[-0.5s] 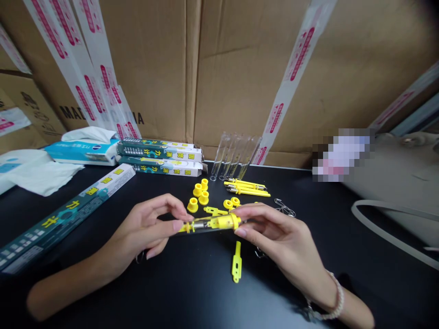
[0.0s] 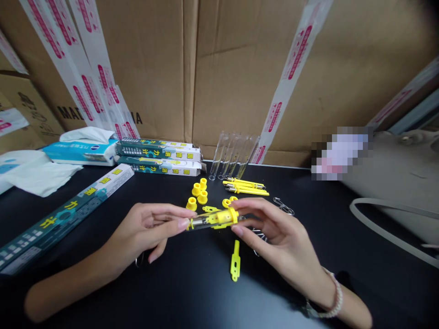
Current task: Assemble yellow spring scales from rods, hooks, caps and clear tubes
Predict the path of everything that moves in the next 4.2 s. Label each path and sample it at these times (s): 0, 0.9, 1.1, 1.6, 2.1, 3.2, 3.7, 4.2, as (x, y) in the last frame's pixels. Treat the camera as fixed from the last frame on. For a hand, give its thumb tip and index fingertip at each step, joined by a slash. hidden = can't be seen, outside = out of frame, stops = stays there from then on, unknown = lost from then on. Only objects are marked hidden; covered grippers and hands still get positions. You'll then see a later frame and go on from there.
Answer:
clear tube spring scale with yellow fittings: (211, 220) (205, 209) (205, 208) (206, 213) (211, 219) (212, 223) (213, 226) (210, 220)
small yellow ring cap: (255, 205) (255, 205) (255, 205) (253, 204) (242, 215) (243, 219) (242, 221) (240, 215)
left hand: (190, 221)/(195, 219) (185, 210)/(192, 209) (185, 211)/(191, 209) (186, 213)/(193, 212) (187, 219)/(195, 217) (188, 222)/(196, 221) (189, 223)/(197, 223) (189, 219)/(196, 220)
right hand: (237, 226)/(233, 208) (259, 196)/(249, 192) (256, 201)/(245, 198) (254, 204)/(247, 201) (244, 219)/(241, 211) (241, 222)/(240, 214) (243, 216)/(242, 228) (240, 219)/(235, 215)

